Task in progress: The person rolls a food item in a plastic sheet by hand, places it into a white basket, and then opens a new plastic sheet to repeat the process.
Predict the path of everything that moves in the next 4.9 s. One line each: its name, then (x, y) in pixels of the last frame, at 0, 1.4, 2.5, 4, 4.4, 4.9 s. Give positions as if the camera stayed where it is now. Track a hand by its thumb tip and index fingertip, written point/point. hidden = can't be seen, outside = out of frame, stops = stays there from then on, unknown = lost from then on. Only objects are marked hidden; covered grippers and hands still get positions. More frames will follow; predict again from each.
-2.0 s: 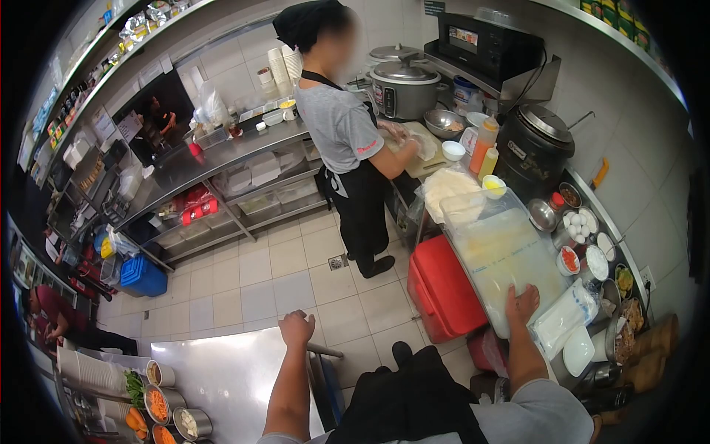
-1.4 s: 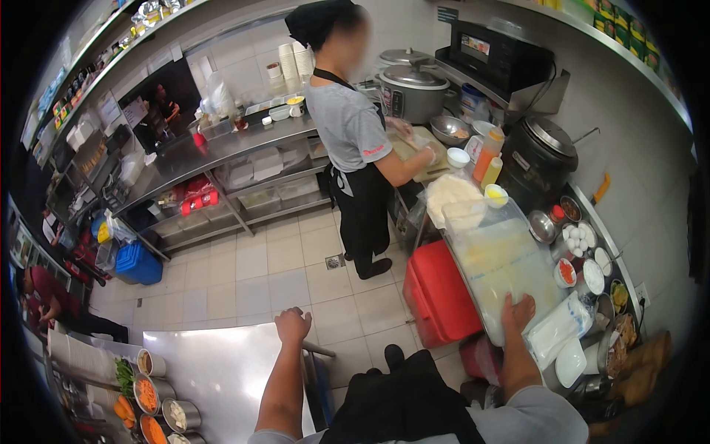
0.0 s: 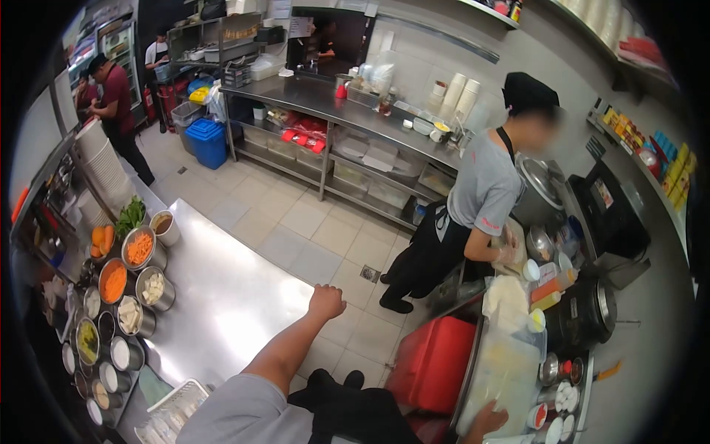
left hand: (344, 300)/(335, 296) (340, 300)/(333, 298) (341, 286)/(330, 280) (339, 287)/(328, 283) (338, 286)/(329, 283) (240, 352)/(222, 348)
right hand: (495, 399)/(505, 407) (490, 346)/(490, 346) (388, 308)/(395, 309) (381, 293)/(391, 296) (376, 301)/(386, 302) (346, 314)/(354, 310)

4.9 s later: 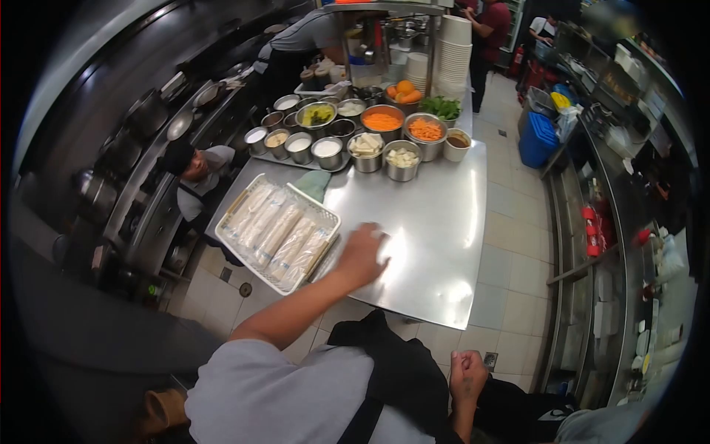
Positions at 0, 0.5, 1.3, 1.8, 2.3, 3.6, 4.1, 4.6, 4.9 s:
left hand: (387, 259)/(384, 240) (319, 258)/(314, 255) (283, 244)/(274, 232) (277, 247)/(271, 230) (279, 242)/(275, 225) (466, 349)/(470, 340) stops
right hand: (454, 351)/(459, 358) (431, 332)/(438, 337) (426, 331)/(433, 333) (422, 330)/(431, 331) (427, 334)/(436, 334) (447, 399)/(441, 404) (431, 390)/(423, 397) (392, 410)/(394, 416) (373, 407)/(370, 411)

